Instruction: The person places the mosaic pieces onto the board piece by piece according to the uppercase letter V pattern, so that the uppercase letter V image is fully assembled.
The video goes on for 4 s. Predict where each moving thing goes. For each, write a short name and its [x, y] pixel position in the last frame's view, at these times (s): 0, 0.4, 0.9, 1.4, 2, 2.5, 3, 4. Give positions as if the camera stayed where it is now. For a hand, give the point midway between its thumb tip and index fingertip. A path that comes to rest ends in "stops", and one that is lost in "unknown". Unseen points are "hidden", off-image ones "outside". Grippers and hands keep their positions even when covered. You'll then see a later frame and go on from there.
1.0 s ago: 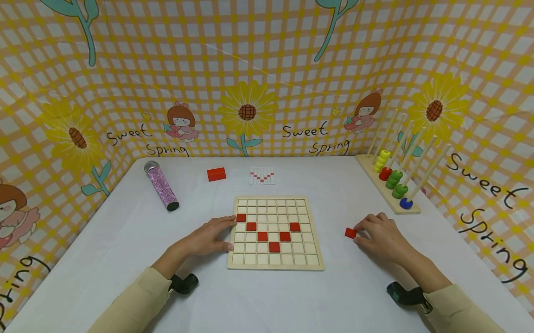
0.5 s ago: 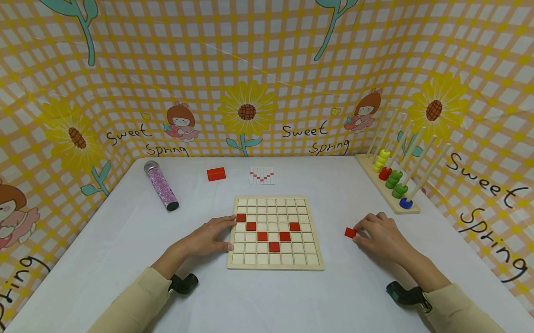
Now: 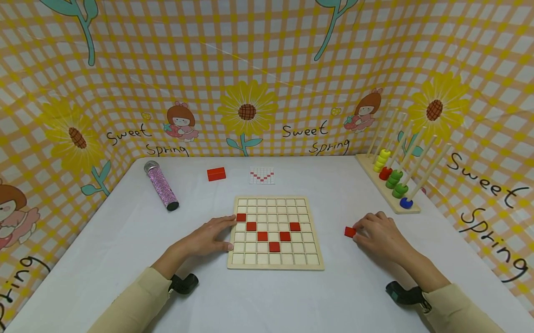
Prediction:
red square mosaic tile: [350, 231] [348, 230] [342, 229] [332, 226] [318, 222] [309, 219] [306, 217] [303, 217]
right hand: [367, 232] [365, 231] [360, 230] [349, 227] [335, 222] [326, 219] [323, 216] [321, 217]

